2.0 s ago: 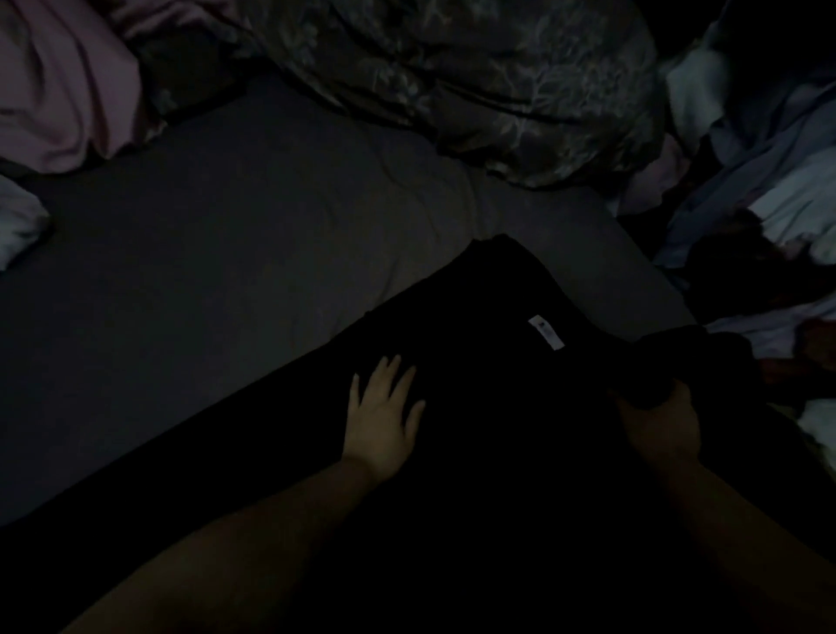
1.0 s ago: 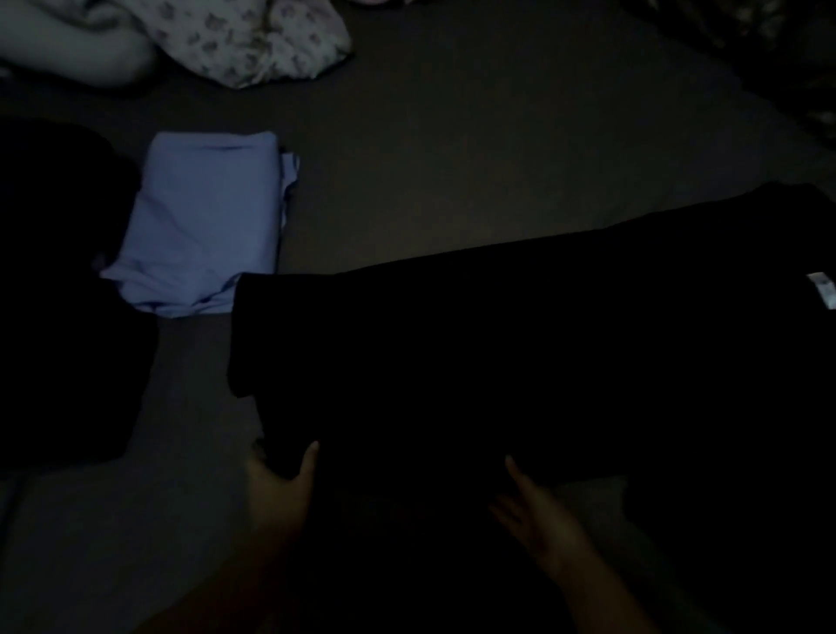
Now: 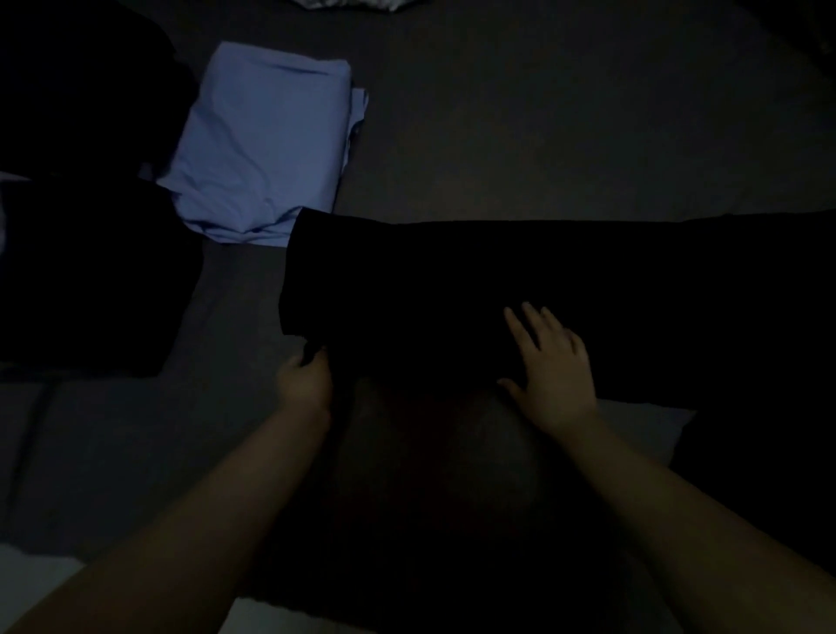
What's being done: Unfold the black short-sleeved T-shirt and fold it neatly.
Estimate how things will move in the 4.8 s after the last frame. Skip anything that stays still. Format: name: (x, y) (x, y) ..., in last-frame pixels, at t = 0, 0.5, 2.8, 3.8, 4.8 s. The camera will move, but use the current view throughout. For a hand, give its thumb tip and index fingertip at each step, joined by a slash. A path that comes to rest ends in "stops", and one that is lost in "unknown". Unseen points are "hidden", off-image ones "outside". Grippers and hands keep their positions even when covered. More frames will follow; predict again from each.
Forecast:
black T-shirt with white tag: (575, 301) (589, 351) (609, 324) (721, 420) (656, 406)
left hand: (324, 353)/(327, 351) (273, 498)/(254, 446) (551, 254)/(543, 214) (704, 439)/(707, 362) (462, 337)/(479, 310)
right hand: (505, 379)/(513, 312) (510, 517)/(491, 484) (810, 243)/(803, 217) outside (524, 393)/(524, 355)

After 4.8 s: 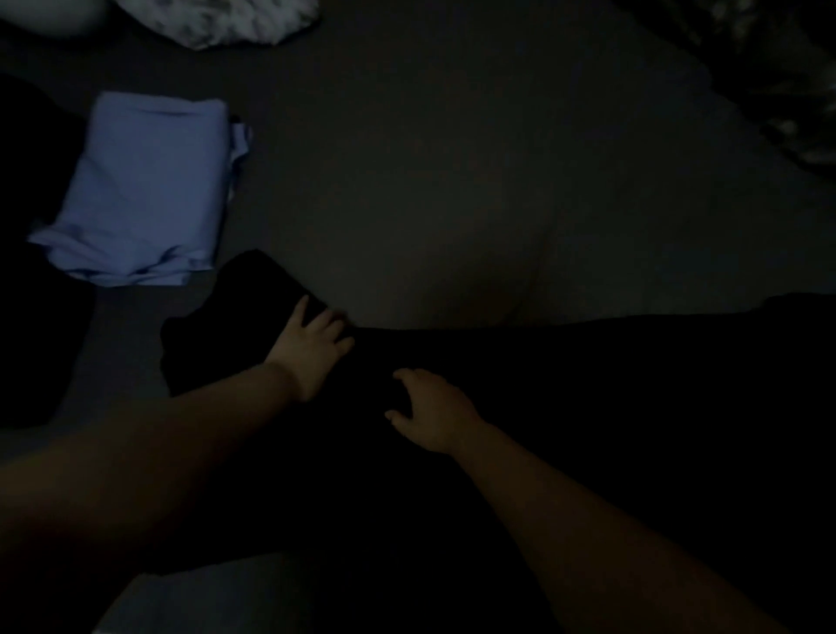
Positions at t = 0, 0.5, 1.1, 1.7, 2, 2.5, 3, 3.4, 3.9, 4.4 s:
black T-shirt with white tag: (522, 412) (452, 415) (439, 426) (396, 419) (406, 421) (433, 446) (556, 398) (554, 393) (432, 424) (356, 433)
left hand: (333, 360)/(356, 331) (197, 370)/(206, 365) (200, 550)/(183, 510) (159, 383)/(167, 388) (155, 377)/(142, 389) (512, 440)/(500, 416) (726, 415)/(683, 371) (686, 381)/(658, 382) (510, 323)/(538, 343) (428, 412)/(400, 413)
right hand: (386, 412)/(396, 372) (318, 409)/(318, 382) (322, 542)/(329, 507) (237, 427)/(266, 382) (247, 431)/(273, 379) (626, 395)/(654, 362) (827, 388)/(830, 385) (812, 359)/(813, 349) (540, 425)/(545, 361) (504, 423)/(508, 403)

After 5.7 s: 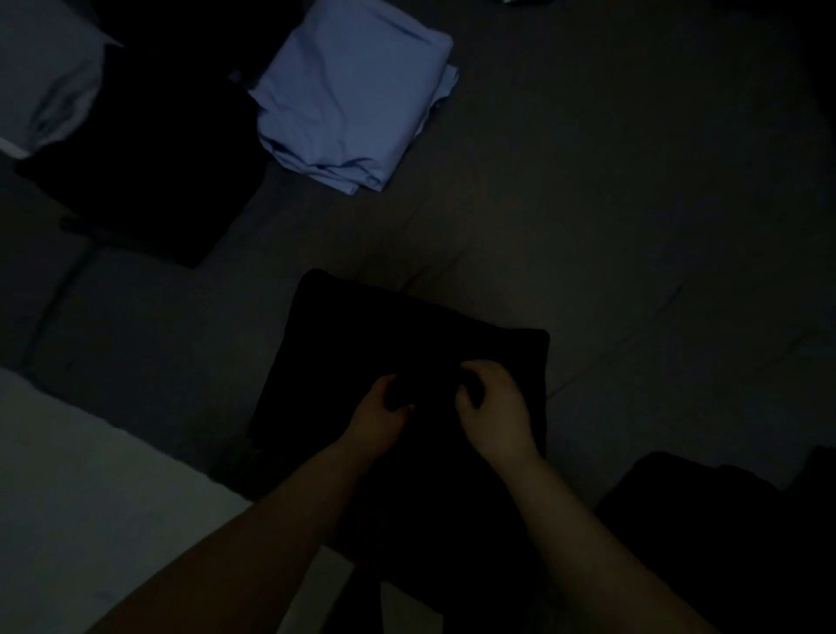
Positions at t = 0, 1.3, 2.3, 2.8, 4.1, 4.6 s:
black T-shirt with white tag: (405, 379) (416, 404) (382, 374) outside outside outside
left hand: (417, 401)/(404, 377) (355, 388)/(370, 389) (368, 356)/(362, 354) (74, 152)/(90, 156) outside/(5, 88) (127, 238)/(124, 208)
right hand: (460, 389)/(460, 370) (374, 427)/(392, 387) (422, 374)/(437, 361) (137, 132)/(190, 97) outside (199, 311)/(276, 284)

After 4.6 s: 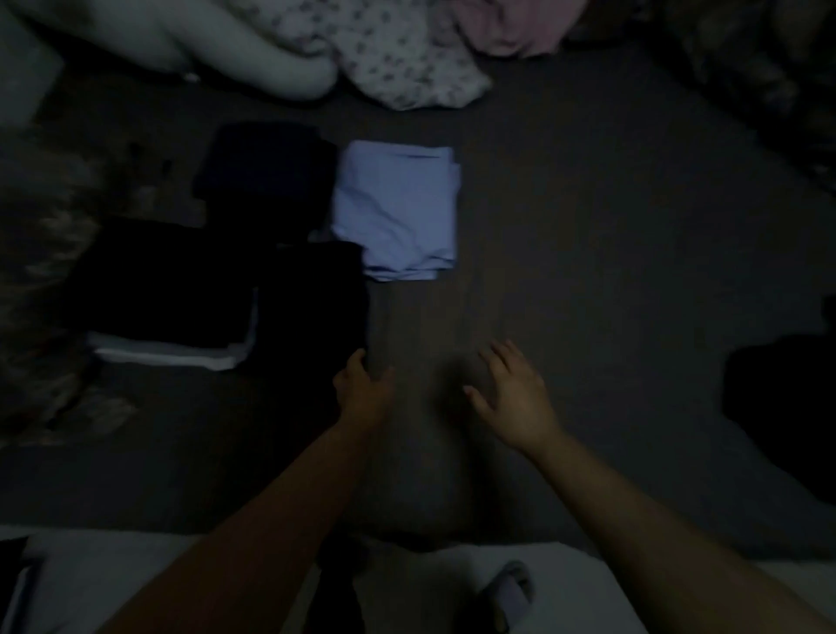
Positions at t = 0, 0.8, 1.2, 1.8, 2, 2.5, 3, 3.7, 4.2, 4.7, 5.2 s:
black shirt with small buttons: (790, 405) (790, 405) (774, 399) (783, 387) (807, 382) (676, 383) (609, 400) (610, 343) (573, 321) (589, 322) (569, 360)
left hand: (391, 364)/(358, 351) outside/(810, 392) outside outside outside (737, 371)/(729, 343) (596, 396)/(582, 375) (625, 294)/(615, 288) (651, 386)/(628, 403) (675, 391)/(686, 391) (607, 472)/(589, 472)
right hand: (465, 385)/(482, 350) outside outside outside outside outside/(820, 364) (747, 419)/(748, 435) (819, 223)/(814, 228) (686, 382)/(697, 382) (707, 388)/(684, 403) (697, 391)/(688, 397)

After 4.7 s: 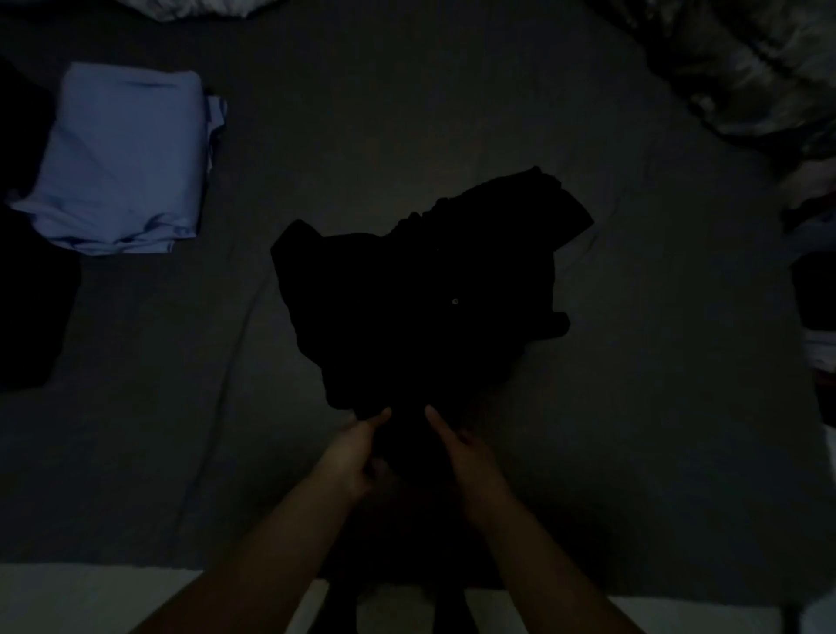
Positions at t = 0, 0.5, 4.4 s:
black shirt with small buttons: (425, 301) (382, 359) (560, 426)
left hand: (394, 411)/(406, 412) (288, 513)/(288, 506) (455, 396)/(458, 415)
right hand: (422, 412)/(413, 424) (425, 412)/(444, 412) (644, 432)/(664, 424)

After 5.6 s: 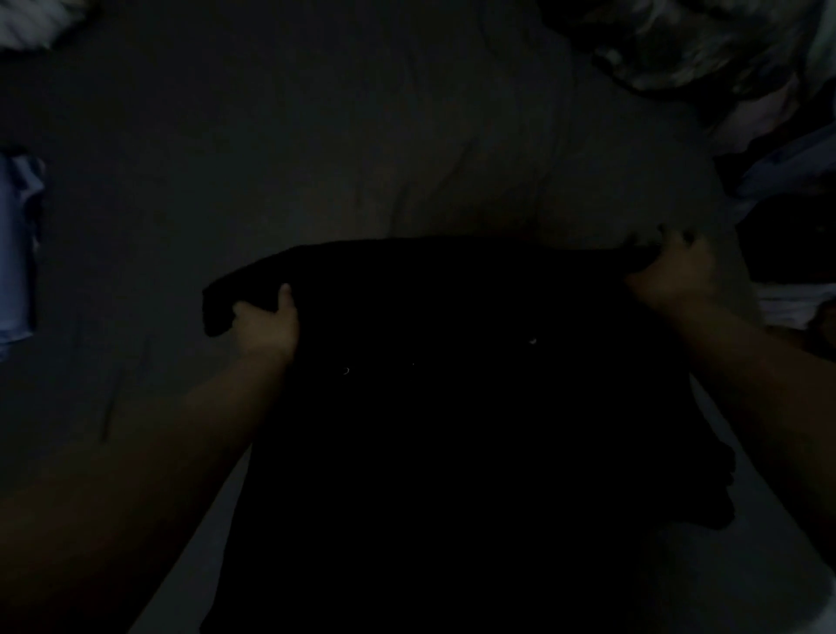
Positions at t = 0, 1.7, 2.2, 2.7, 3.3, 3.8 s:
black shirt with small buttons: (470, 399) hidden hidden (496, 474) (457, 442) (478, 437)

